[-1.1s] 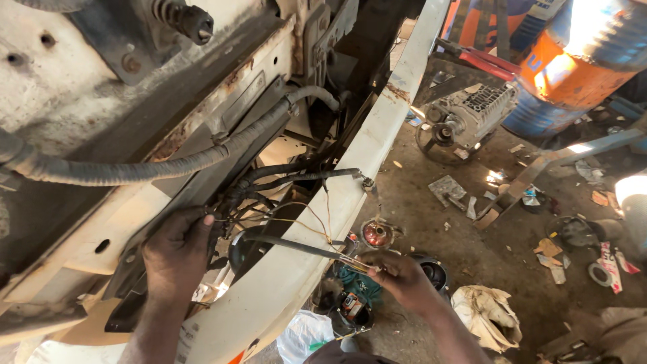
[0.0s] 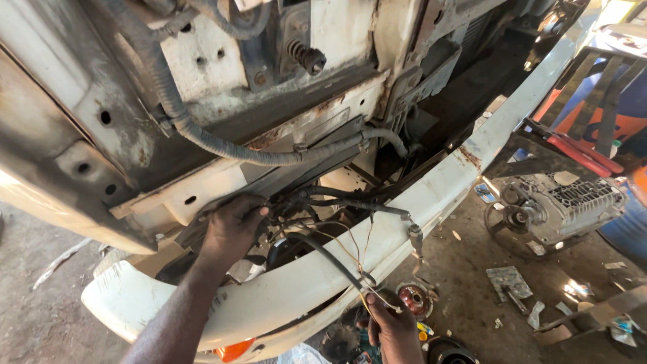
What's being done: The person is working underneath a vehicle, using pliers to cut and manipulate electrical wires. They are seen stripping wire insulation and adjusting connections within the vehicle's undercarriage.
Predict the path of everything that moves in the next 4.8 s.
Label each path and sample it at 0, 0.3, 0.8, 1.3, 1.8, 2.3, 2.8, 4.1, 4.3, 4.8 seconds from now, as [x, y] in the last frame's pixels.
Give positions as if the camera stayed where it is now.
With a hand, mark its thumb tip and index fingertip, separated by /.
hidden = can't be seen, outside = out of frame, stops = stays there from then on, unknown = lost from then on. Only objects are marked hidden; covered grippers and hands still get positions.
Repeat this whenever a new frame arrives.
black-sleeved wiring harness with coloured wires: [315, 246] [303, 259] [279, 259] [274, 246] [275, 241] [277, 239] [293, 231] [294, 235] [294, 234] [289, 229]
left hand: [266, 210]/[261, 201] [263, 212]/[262, 205] [269, 212]/[272, 206] [274, 211]/[276, 203] [279, 216]/[286, 206] [280, 212]/[286, 201] [277, 225]/[281, 215] [288, 211]/[293, 203] [286, 210]/[290, 201] [285, 217]/[286, 200]
right hand: [373, 299]/[368, 294] [356, 325]/[364, 309] outside/[318, 351] [281, 236]/[287, 234] [285, 222]/[286, 222] [276, 217]/[277, 211] [296, 211]/[300, 209] [301, 221]/[302, 212] [297, 217]/[301, 216] [298, 212]/[297, 200]

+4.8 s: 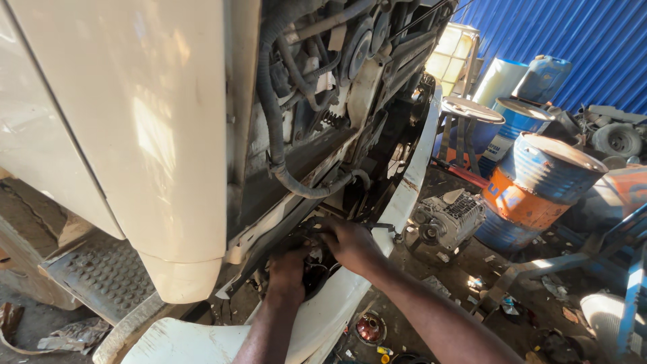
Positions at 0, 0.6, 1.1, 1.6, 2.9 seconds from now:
right hand: [322, 238]/[317, 230] [317, 241]/[310, 240] [322, 251]/[316, 241] [318, 245]/[317, 236] [318, 252]/[314, 233]

